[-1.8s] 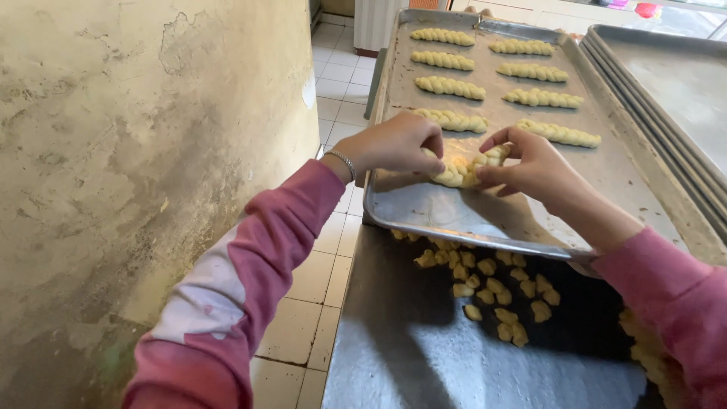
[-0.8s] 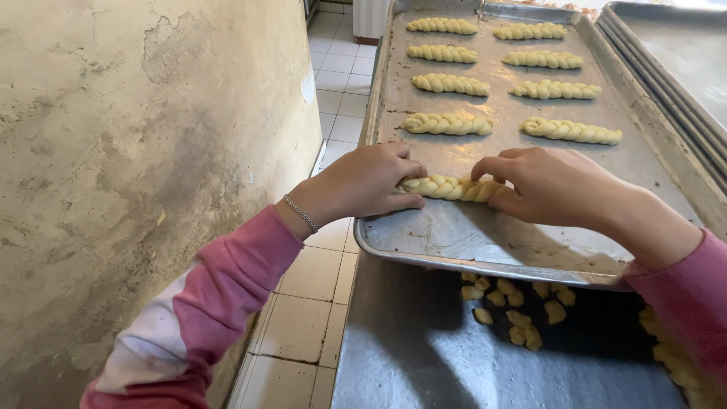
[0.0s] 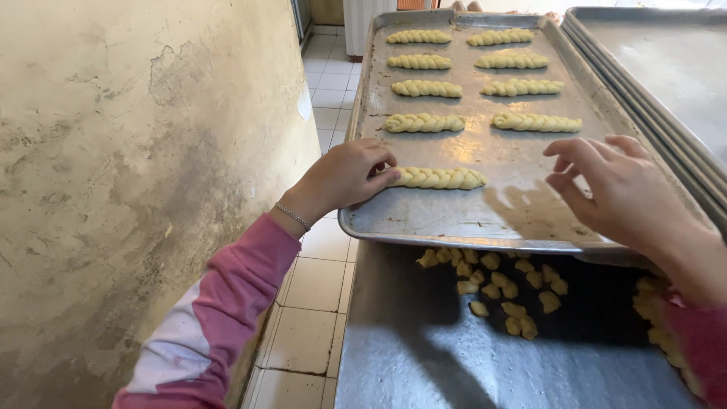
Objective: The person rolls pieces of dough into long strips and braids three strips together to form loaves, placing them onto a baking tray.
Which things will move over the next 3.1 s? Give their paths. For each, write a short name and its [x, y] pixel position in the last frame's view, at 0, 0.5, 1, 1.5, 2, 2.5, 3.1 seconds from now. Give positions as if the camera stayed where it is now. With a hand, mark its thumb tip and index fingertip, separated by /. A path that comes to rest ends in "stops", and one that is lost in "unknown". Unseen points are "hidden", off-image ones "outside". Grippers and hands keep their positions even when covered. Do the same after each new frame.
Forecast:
braided dough loaf: [434, 178] [431, 178] [425, 174] [424, 154] [432, 158] stops
left hand: [399, 174]/[392, 172] [403, 174]/[396, 163] [410, 176]/[398, 162] [404, 155]/[396, 150] [408, 159]/[406, 151] [395, 127]/[408, 131] [413, 142]/[426, 106]
right hand: [548, 182]/[545, 157] [473, 188]/[465, 159] [467, 184]/[459, 167] [466, 159]/[456, 144] [471, 166]/[463, 153] [499, 134]/[475, 138] [525, 115]/[494, 123]

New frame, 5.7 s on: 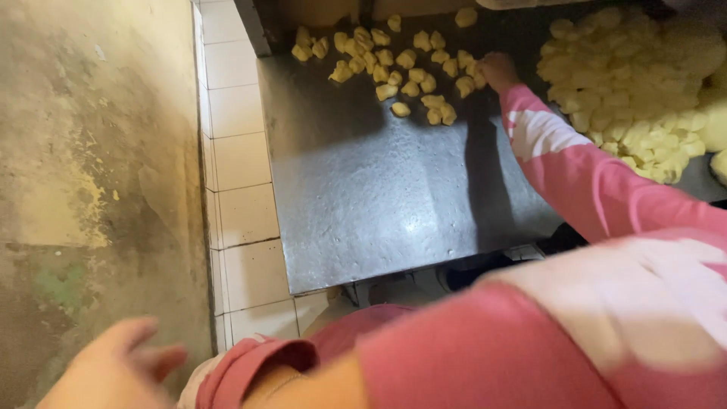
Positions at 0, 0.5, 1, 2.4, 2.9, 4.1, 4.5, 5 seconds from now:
dough strip: hidden hidden [411, 154] [372, 211] [379, 211] hidden hidden [370, 216]
right hand: [482, 74]/[481, 75] [421, 123]/[420, 129] [410, 152]/[406, 149] [334, 214]/[343, 171] [342, 221]/[346, 181] [378, 179]/[377, 153] [368, 209]/[374, 179] [385, 198]/[407, 171]

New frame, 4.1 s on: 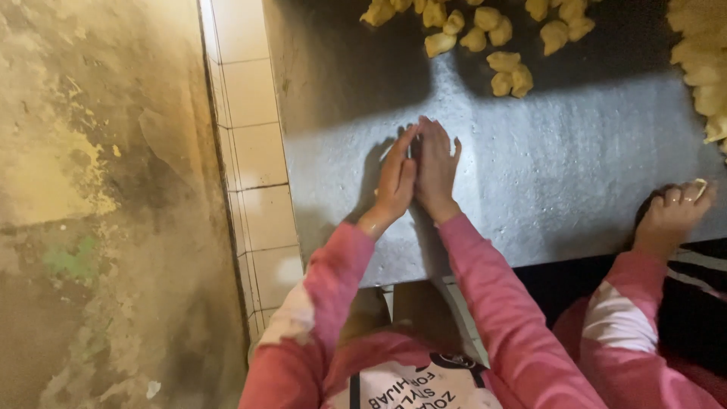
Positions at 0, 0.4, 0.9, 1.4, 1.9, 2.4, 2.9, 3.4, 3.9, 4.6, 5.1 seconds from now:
dough strip: hidden hidden [406, 195] [410, 215] [378, 152] [366, 159] stops
dough strip: hidden hidden hidden hidden hidden hidden hidden [508, 71] [458, 158] [438, 171] [440, 150]
left hand: [407, 172]/[415, 143] [414, 195]/[394, 155] [382, 175]/[357, 144] [361, 225]/[360, 205] [354, 212]/[349, 209] [356, 224]/[357, 225] [354, 251]/[355, 228] [354, 251]/[357, 230] [357, 251]/[358, 232] [353, 250]/[352, 235] [348, 253]/[360, 248]
right hand: [422, 157]/[426, 126] [406, 194]/[417, 156] [428, 182]/[460, 149] [454, 213]/[461, 212] [400, 100]/[393, 91] [368, 102]/[365, 88] [396, 61]/[390, 44] [503, 76]/[507, 63] [488, 70]/[498, 59] [413, 192]/[430, 144] [409, 160]/[430, 108]

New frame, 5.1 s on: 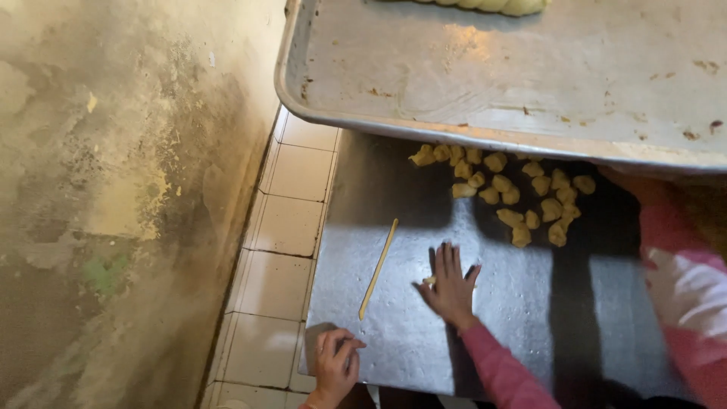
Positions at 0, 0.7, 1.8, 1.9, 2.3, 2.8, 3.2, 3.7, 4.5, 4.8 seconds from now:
dough strip: [443, 281] [447, 293] [445, 306] [440, 323] [437, 310] [432, 317] [418, 278] [405, 276] stops
left hand: [348, 351]/[359, 349] [437, 293]/[440, 288] [441, 286]/[440, 259] [428, 312]/[427, 283] [417, 293]/[414, 265] [399, 309]/[396, 302] [395, 247]/[395, 244] [397, 229]/[394, 223] [396, 230]/[389, 225] [373, 279]/[355, 259]
right hand: [417, 283]/[442, 247] [464, 298]/[461, 291] [451, 292]/[468, 268] [447, 323]/[469, 301] [466, 311]/[487, 289] [470, 329]/[474, 320] [443, 314]/[449, 314] [411, 316]/[421, 316] [489, 264]/[499, 256] [510, 254]/[514, 248]

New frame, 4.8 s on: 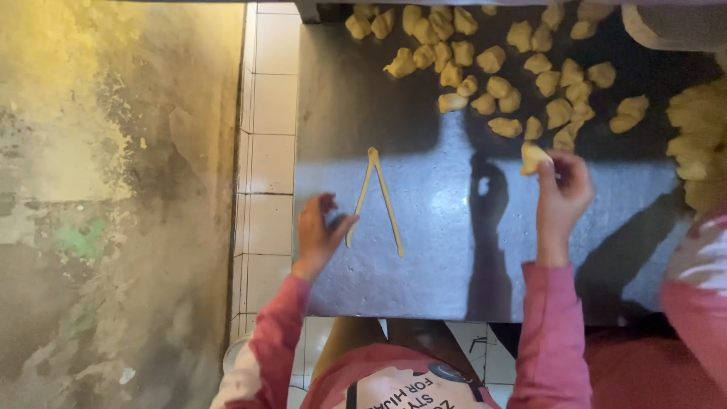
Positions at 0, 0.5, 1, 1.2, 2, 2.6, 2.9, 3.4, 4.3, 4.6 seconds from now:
dough strip: [533, 159] [518, 198] [503, 235] [501, 235] [495, 235] [472, 229] [471, 231] [486, 226] [483, 236] [490, 239]
left hand: [356, 211]/[334, 192] [343, 260]/[340, 258] [343, 264]/[336, 250] [342, 264]/[333, 247] [439, 243]/[459, 216] [434, 224]/[444, 215] [478, 207]/[475, 181] [485, 209]/[477, 167] [433, 227]/[442, 204] [446, 214]/[441, 212]
right hand: [511, 166]/[515, 159] [450, 189]/[475, 159] [456, 212]/[493, 176] [486, 206]/[522, 171] [447, 254]/[463, 217] [489, 242]/[502, 217] [470, 202]/[493, 176] [490, 210]/[519, 184] [508, 255]/[517, 252] [516, 255]/[520, 256]

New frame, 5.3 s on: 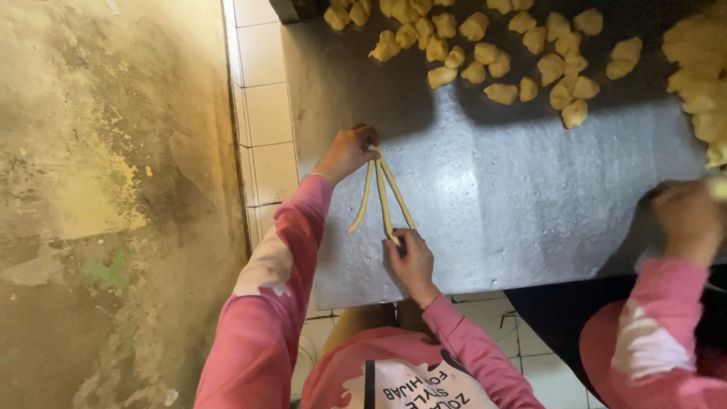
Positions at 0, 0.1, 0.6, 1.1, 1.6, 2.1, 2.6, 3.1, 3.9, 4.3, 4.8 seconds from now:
dough strip: [367, 193] [367, 193] [367, 193] [367, 193] [363, 190] [342, 149] [347, 158] [364, 172] [388, 176] [399, 178] [398, 165]
dough strip: [398, 194] [398, 194] [398, 194] [395, 190] [397, 187] [354, 173] [340, 173] [338, 174] [351, 175] [355, 158] [382, 180]
dough strip: [383, 199] [381, 198] [379, 204] [365, 206] [365, 206] [365, 206] [364, 197] [388, 156] [371, 171] [361, 178] [350, 189]
left hand: [381, 154]/[376, 143] [381, 155]/[374, 145] [391, 159]/[382, 147] [369, 225]/[349, 196] [344, 242]/[348, 238] [327, 156]/[325, 149] [345, 169]/[339, 169] [371, 199]/[371, 194] [333, 182]/[327, 170] [351, 156]/[347, 152] [409, 202]/[410, 200]
right hand: [386, 240]/[395, 236] [386, 241]/[395, 235] [402, 276]/[391, 250] [411, 232]/[419, 218] [425, 229]/[423, 228] [352, 194]/[351, 188] [385, 235]/[369, 232] [412, 151]/[410, 142] [380, 170]/[373, 163] [378, 197]/[363, 188] [415, 165]/[418, 160]

